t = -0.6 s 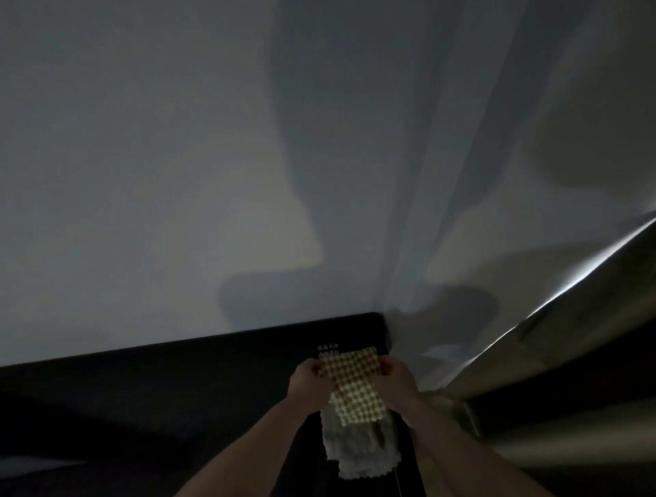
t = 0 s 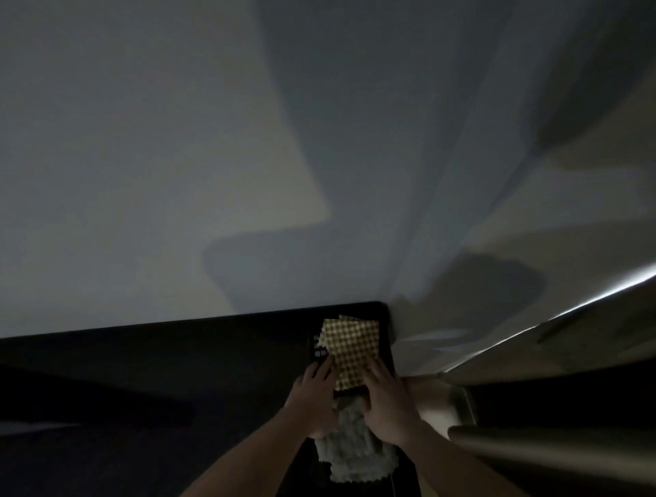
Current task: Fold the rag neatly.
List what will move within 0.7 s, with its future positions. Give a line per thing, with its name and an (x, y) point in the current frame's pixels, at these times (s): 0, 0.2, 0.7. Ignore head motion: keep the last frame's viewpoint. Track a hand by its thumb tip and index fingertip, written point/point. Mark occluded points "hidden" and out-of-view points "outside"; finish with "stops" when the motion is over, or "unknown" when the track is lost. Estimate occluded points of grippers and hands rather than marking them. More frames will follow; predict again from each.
left hand: (335, 411)/(336, 365) (338, 401)/(335, 358) (326, 483)/(332, 424)
right hand: (364, 392)/(360, 361) (356, 382)/(358, 351) outside/(362, 459)

